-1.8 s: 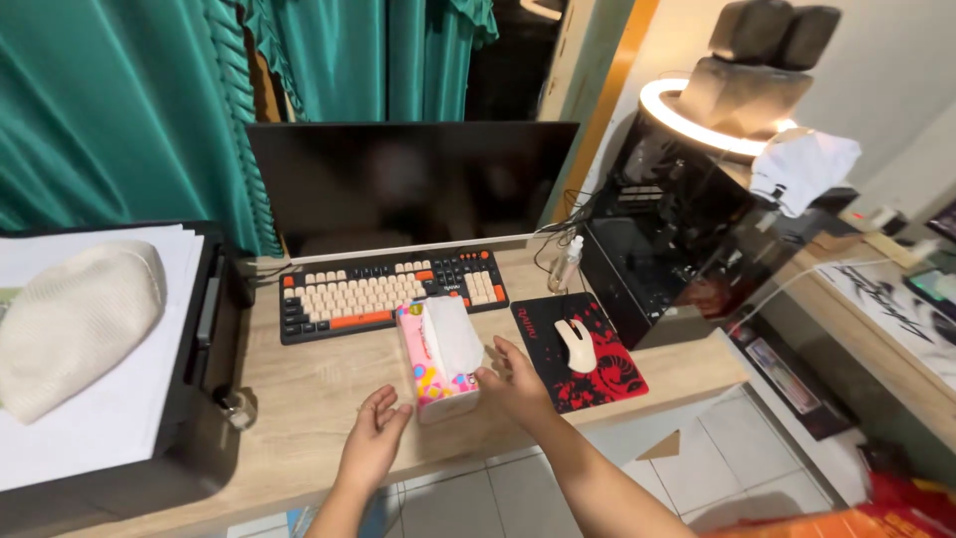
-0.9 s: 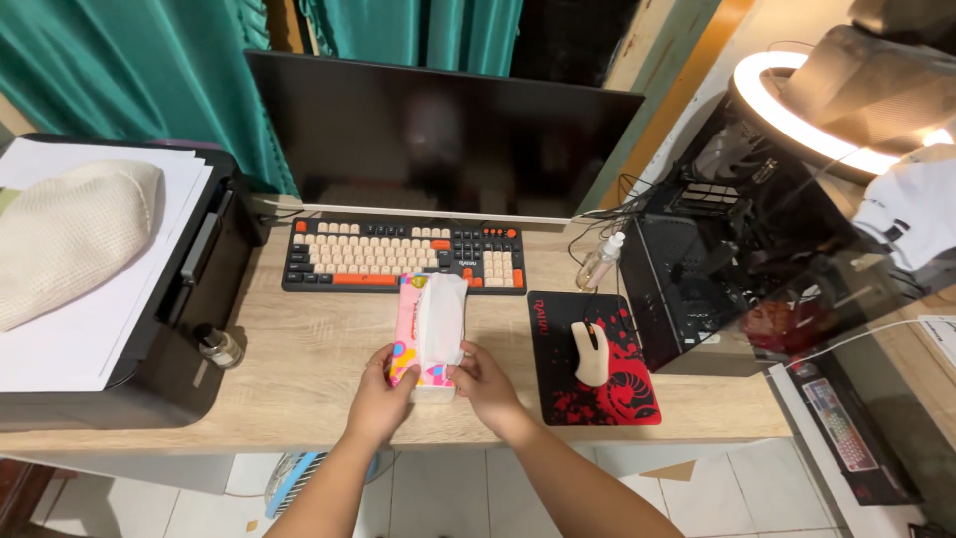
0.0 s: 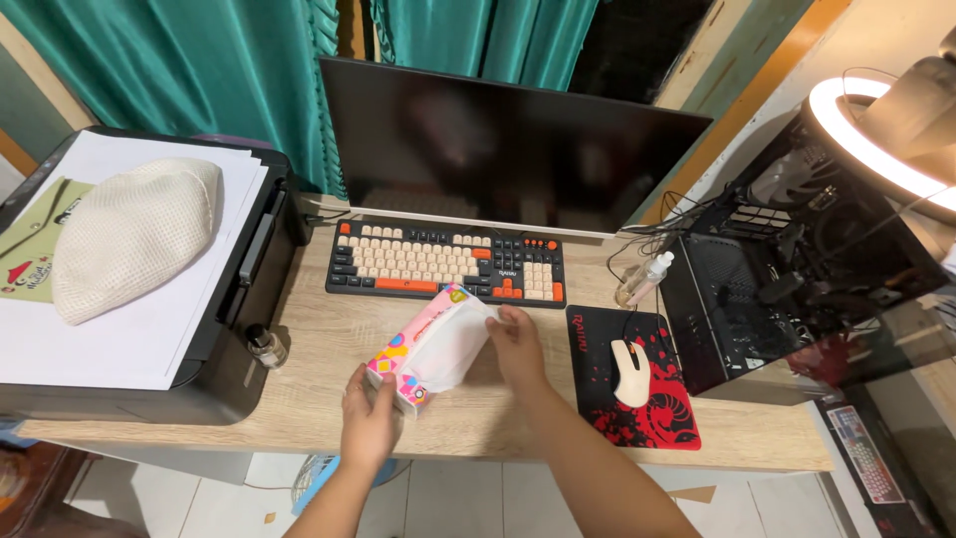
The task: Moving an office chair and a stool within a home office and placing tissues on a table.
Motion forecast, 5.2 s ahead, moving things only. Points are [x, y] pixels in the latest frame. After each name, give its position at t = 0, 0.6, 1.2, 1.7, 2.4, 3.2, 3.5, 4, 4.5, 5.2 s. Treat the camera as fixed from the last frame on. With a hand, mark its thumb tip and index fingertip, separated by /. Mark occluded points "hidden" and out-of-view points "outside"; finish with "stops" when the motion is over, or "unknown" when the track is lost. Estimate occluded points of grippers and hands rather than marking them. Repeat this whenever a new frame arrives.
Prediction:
pink patterned tissue box: [430, 347] [422, 352] [430, 380] [435, 375] [440, 365] [437, 381] [428, 413] [361, 499] outside outside
left hand: [391, 376]/[368, 365] [369, 349]/[353, 341] [354, 354]/[361, 341] [361, 353]/[375, 342] [365, 342]/[372, 325] [348, 366]/[351, 329] [342, 405]/[333, 365] [242, 518]/[240, 459] outside unknown
right hand: [489, 321]/[501, 309] [482, 342]/[488, 329] [505, 358]/[501, 344] [506, 352]/[491, 337] [510, 341]/[490, 327] [518, 343]/[501, 317] [506, 366]/[486, 334] [444, 418]/[424, 381] outside outside

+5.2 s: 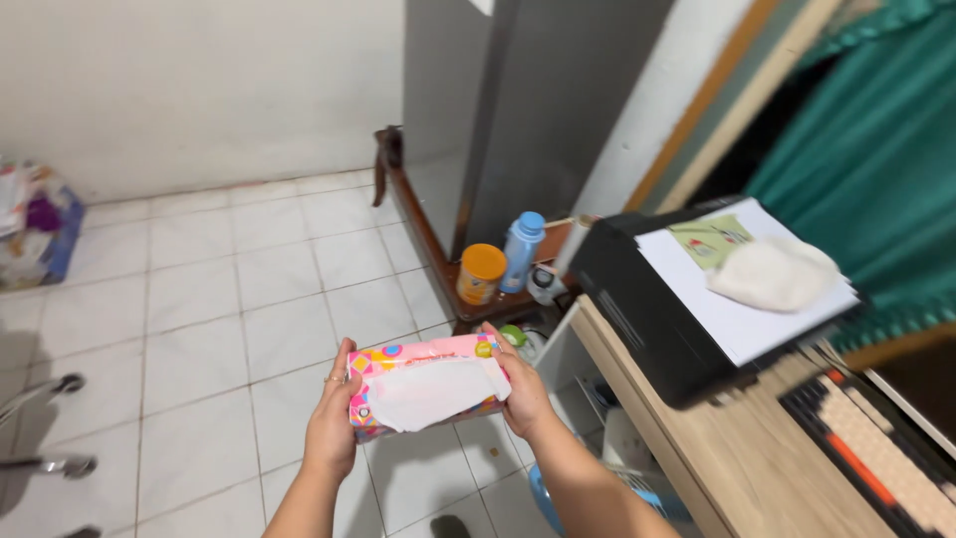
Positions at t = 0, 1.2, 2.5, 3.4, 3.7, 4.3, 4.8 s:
pink patterned tissue box: [429, 384] [135, 467] outside outside outside outside outside
left hand: [355, 378]/[350, 344] outside outside outside outside outside outside
right hand: [497, 352]/[483, 327] [168, 377]/[145, 373] outside outside outside outside outside

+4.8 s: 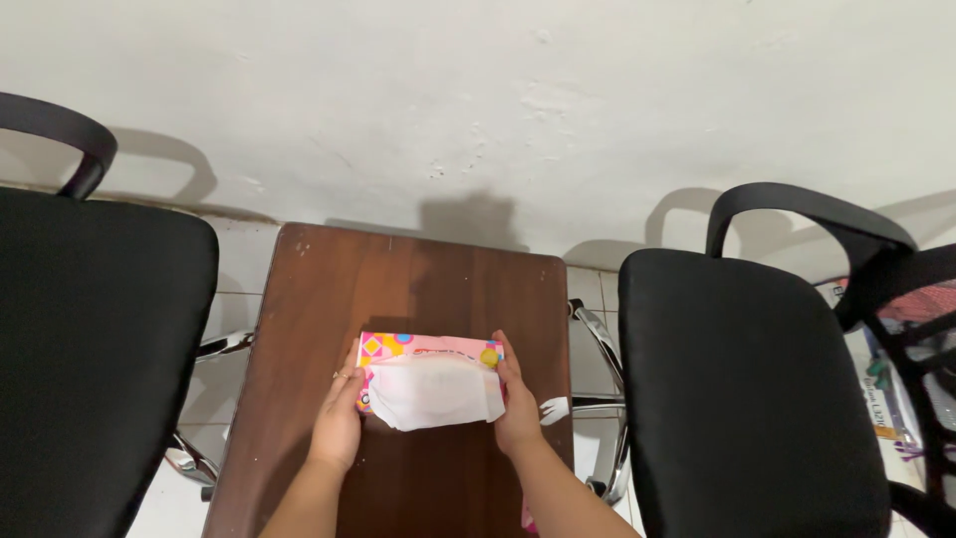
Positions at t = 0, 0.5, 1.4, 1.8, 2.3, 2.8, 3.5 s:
pink patterned tissue box: [430, 378] [429, 376] [422, 397] [435, 395] [444, 395] [443, 391] [441, 384]
left hand: [357, 370]/[359, 342] [359, 363]/[360, 340] [380, 421]/[388, 395] [398, 412]/[413, 394] [406, 407]/[418, 394] [408, 404]/[417, 389] [402, 397]/[387, 368]
right hand: [504, 361]/[497, 334] [496, 360]/[492, 334] [490, 440]/[474, 435] [478, 418]/[471, 383] [481, 422]/[476, 387] [483, 414]/[476, 384] [501, 400]/[499, 370]

